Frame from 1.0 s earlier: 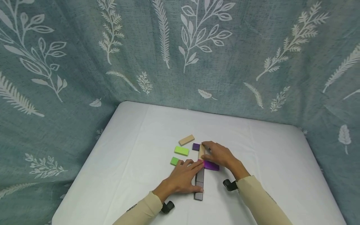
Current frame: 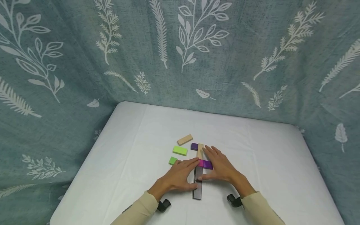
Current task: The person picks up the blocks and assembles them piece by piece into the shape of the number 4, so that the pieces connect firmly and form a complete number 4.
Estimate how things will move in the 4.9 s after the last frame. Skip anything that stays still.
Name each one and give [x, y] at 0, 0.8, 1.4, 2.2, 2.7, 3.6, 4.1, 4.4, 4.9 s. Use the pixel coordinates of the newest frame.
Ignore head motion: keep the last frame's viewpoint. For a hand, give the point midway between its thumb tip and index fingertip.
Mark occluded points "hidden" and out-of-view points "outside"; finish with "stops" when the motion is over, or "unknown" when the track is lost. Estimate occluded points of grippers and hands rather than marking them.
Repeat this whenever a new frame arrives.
left hand: [202, 170] [202, 170] [202, 169] [186, 162] [185, 162] [181, 161] [180, 161] [181, 161] [185, 161]

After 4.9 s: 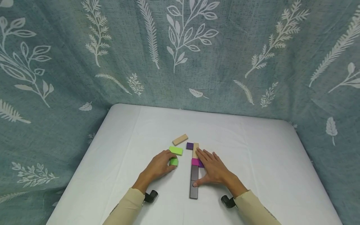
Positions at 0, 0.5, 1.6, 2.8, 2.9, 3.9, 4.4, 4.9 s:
long lime green block: [176, 151] [176, 151] [176, 151] [176, 150] [176, 150] [178, 152] [179, 153] [182, 156]
left hand: [180, 161] [178, 159] [177, 156] [181, 148] [181, 148] [184, 151] [185, 152] [188, 155]

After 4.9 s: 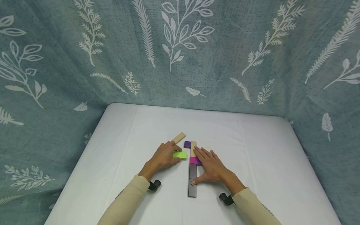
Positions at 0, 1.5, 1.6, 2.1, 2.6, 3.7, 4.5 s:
left hand: [185, 154] [188, 158] [188, 158] [189, 158] [187, 155] [173, 157] [173, 157]

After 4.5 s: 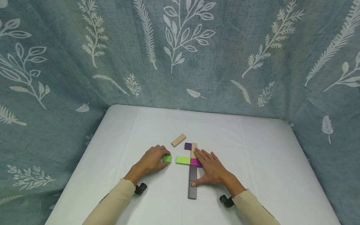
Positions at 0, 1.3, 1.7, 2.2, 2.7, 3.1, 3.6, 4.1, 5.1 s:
left hand: [174, 158] [177, 158] [178, 157] [179, 158] [181, 157] [182, 148] [181, 140] [183, 137] [185, 140]

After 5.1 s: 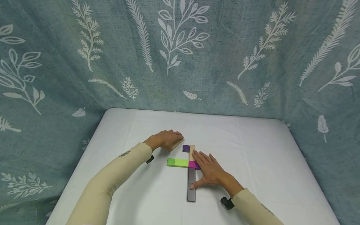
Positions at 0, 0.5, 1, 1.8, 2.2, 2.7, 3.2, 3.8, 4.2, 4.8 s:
long natural wood block: [177, 143] [175, 145] [174, 146] [173, 150] stops
left hand: [183, 142] [181, 143] [180, 145] [180, 149] [180, 148] [180, 149] [180, 149] [181, 147] [184, 145] [190, 146]

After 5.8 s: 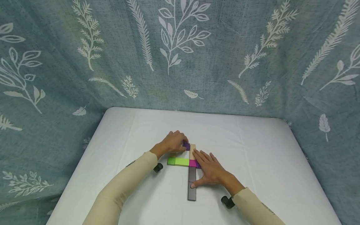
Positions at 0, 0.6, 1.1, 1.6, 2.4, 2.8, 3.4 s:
small dark purple square block: [187, 146] [183, 141] [178, 138] [176, 138] stops
left hand: [191, 144] [187, 140] [182, 137] stops

